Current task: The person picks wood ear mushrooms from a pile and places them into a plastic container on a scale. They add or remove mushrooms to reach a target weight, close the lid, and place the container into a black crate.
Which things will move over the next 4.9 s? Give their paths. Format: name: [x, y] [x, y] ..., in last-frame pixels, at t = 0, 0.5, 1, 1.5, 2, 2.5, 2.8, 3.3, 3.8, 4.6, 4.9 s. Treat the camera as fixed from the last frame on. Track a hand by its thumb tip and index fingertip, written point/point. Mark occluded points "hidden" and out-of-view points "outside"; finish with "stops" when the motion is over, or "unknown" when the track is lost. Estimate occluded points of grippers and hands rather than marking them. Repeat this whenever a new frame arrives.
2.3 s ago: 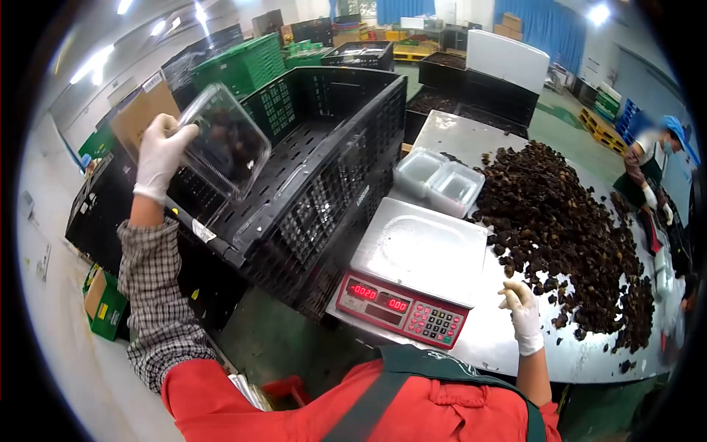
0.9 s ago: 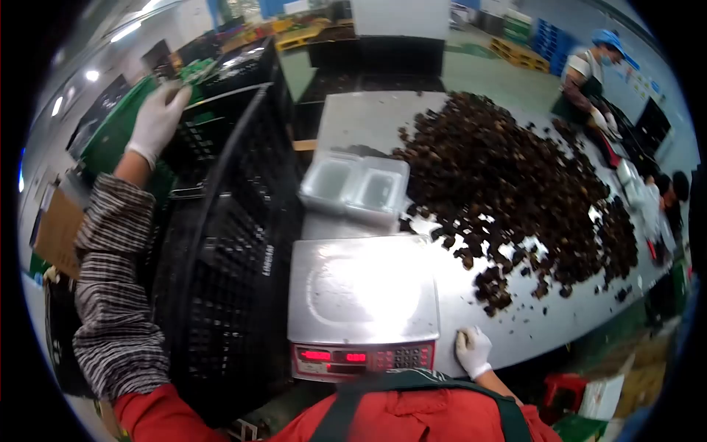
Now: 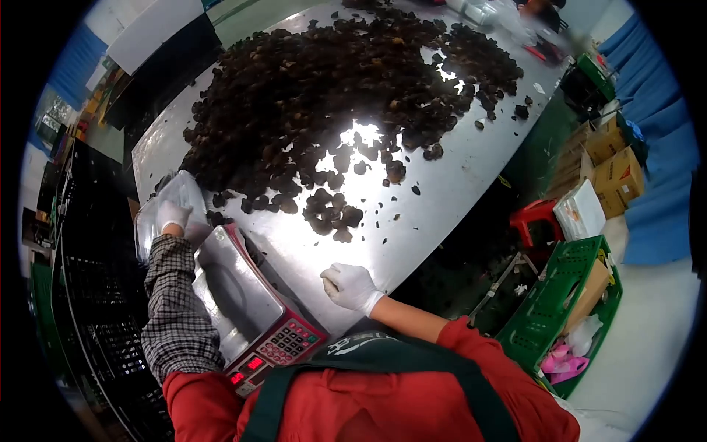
clear plastic clamshell container: [171, 210] [206, 305] [208, 316] stops
handful of wood ear mushrooms: [329, 212] [329, 212] [329, 212] [318, 209] [329, 237] [316, 259] [288, 281] [192, 346] [218, 310] hidden hidden
handful of wood ear mushrooms: hidden hidden [415, 158] [407, 161] [332, 181] [322, 208] [321, 207] [282, 232] hidden hidden hidden
handful of wood ear mushrooms: hidden hidden hidden hidden hidden hidden hidden hidden hidden [414, 132] [381, 137]
left hand: [191, 207]/[175, 209] [234, 331]/[225, 343] [360, 232]/[314, 201] [323, 209]/[319, 207] [346, 239]/[333, 226] [322, 251]/[316, 249] [293, 268]/[289, 269] [182, 338]/[180, 336] [204, 321]/[189, 316] [337, 154]/[333, 151] [304, 136]/[314, 141]
right hand: [327, 280]/[328, 280] [384, 203]/[382, 196] [410, 166]/[408, 160] [416, 152]/[405, 156] [338, 182]/[328, 179] [326, 204]/[324, 201] [320, 209]/[320, 209] [284, 243]/[281, 239] [250, 270]/[235, 264] [403, 122]/[403, 128] [375, 138]/[376, 134]

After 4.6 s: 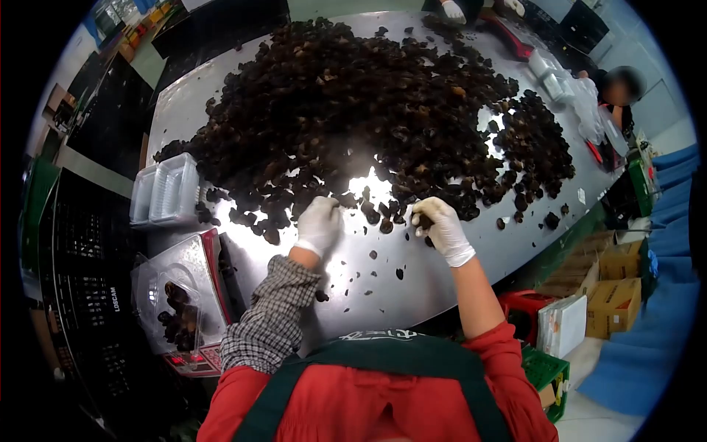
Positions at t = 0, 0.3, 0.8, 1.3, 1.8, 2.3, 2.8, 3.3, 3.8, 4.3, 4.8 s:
handful of wood ear mushrooms: hidden [311, 203] [348, 195] [348, 202] [320, 195] [372, 212] [395, 205] [390, 196] [414, 205] [439, 246] [452, 205]
handful of wood ear mushrooms: [423, 222] [389, 206] [385, 225] [406, 196] [384, 170] [456, 213] [458, 204] [466, 245] [469, 239] [473, 214] [469, 205]
left hand: [336, 209]/[334, 201] [305, 181]/[314, 189] [354, 193]/[356, 191] [349, 205]/[348, 194] [328, 196]/[330, 192] [377, 218]/[371, 215] [392, 212]/[392, 197] [394, 199]/[396, 186] [420, 208]/[415, 205] [433, 249]/[435, 243] [444, 225]/[449, 174]
right hand: [417, 206]/[414, 211] [382, 204]/[386, 199] [382, 231]/[384, 222] [400, 172]/[393, 179] [378, 169]/[376, 169] [444, 212]/[445, 206] [452, 200]/[449, 201] [465, 244]/[463, 231] [461, 240]/[464, 236] [467, 214]/[472, 210] [465, 213]/[467, 194]

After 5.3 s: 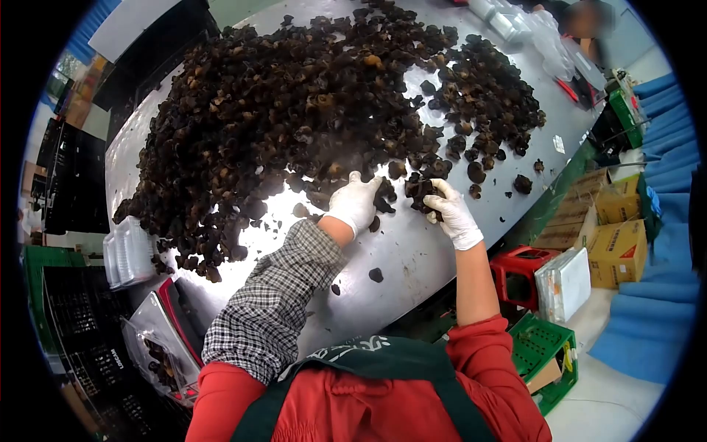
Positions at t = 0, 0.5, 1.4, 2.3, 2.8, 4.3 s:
handful of wood ear mushrooms: [382, 196] [298, 228] [154, 366] hidden hidden hidden
handful of wood ear mushrooms: [423, 193] [420, 229] [148, 358] hidden hidden hidden
left hand: [368, 206]/[374, 183] [288, 223]/[318, 215] [166, 374]/[148, 365] [143, 416]/[138, 412] [166, 411]/[161, 410] [180, 284]/[178, 277]
right hand: [422, 197]/[422, 186] [426, 230]/[414, 210] [159, 369]/[145, 353] [164, 336]/[161, 327] [165, 343]/[153, 339] [211, 263]/[212, 254]

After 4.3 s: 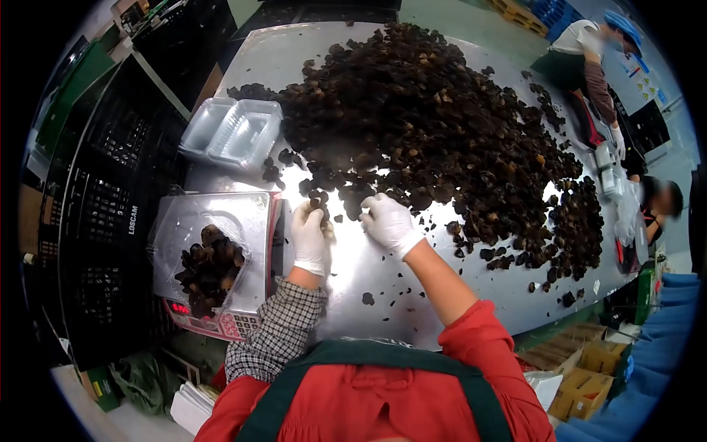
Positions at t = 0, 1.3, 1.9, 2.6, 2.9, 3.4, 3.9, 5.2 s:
clear plastic clamshell container: [199, 257] [199, 257] [199, 257] [199, 257] [199, 257] [188, 257] [217, 263] [137, 285]
handful of wood ear mushrooms: [320, 208] [295, 312] [185, 277] hidden hidden hidden hidden hidden
left hand: [320, 211]/[320, 202] [288, 305]/[297, 297] [191, 284]/[181, 262] [124, 311]/[122, 301] [132, 307]/[134, 292] [128, 265]/[147, 251] [202, 328]/[193, 320] [125, 365]/[109, 354]
right hand: [363, 216]/[367, 208] [356, 186]/[356, 179] [202, 289]/[195, 267] [311, 239]/[312, 228] [286, 202]/[288, 166] [205, 282]/[192, 256] [244, 262]/[250, 255] [167, 352]/[171, 342]

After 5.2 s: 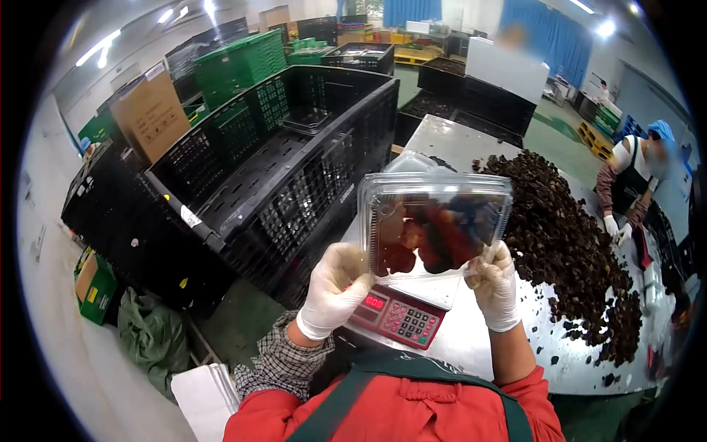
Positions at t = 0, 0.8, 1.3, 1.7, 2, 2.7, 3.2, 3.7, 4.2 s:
clear plastic clamshell container: [434, 224] [249, 71] [260, 165] [279, 139] hidden hidden hidden hidden hidden
clear plastic clamshell container: hidden hidden hidden hidden hidden [421, 181] [453, 165] [413, 252] [413, 252]
left hand: [372, 277]/[363, 255] [226, 78]/[227, 74] [258, 162]/[241, 163] [267, 141]/[266, 141] [402, 65]/[402, 61] [433, 200]/[424, 199] [468, 197]/[461, 194] [507, 319]/[514, 294] [526, 287]/[527, 275]
right hand: [481, 265]/[488, 258] [492, 221]/[484, 213] [532, 321]/[528, 322] [505, 332]/[501, 334] [499, 336]/[500, 334] [501, 336]/[501, 337] [499, 339]/[500, 338] [512, 280]/[514, 273] [573, 282]/[577, 272]

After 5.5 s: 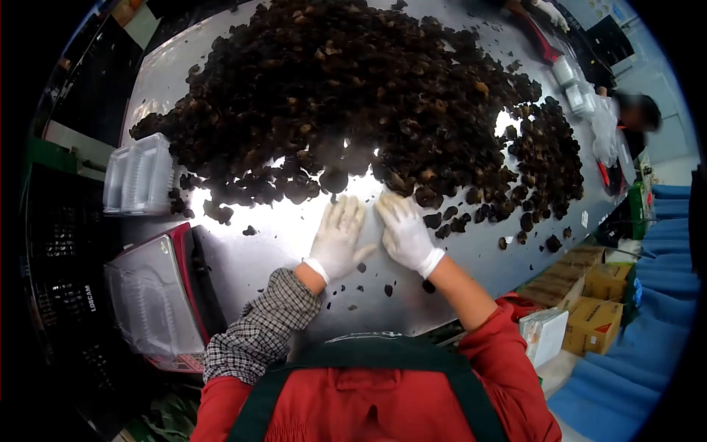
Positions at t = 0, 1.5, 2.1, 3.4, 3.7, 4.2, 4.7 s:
small mushroom scraps: [370, 285] [386, 289] [385, 288] hidden hidden hidden hidden
left hand: [373, 248]/[362, 206] [379, 315]/[377, 269] [356, 320]/[354, 275] [286, 289]/[274, 264] [286, 288]/[274, 263] [399, 362]/[412, 329] [314, 288]/[299, 260]
right hand: [390, 228]/[381, 202] [407, 292]/[398, 269] [353, 317]/[366, 292] [460, 300]/[485, 290] [331, 317]/[354, 287] [429, 302]/[455, 284] [499, 292]/[521, 287]

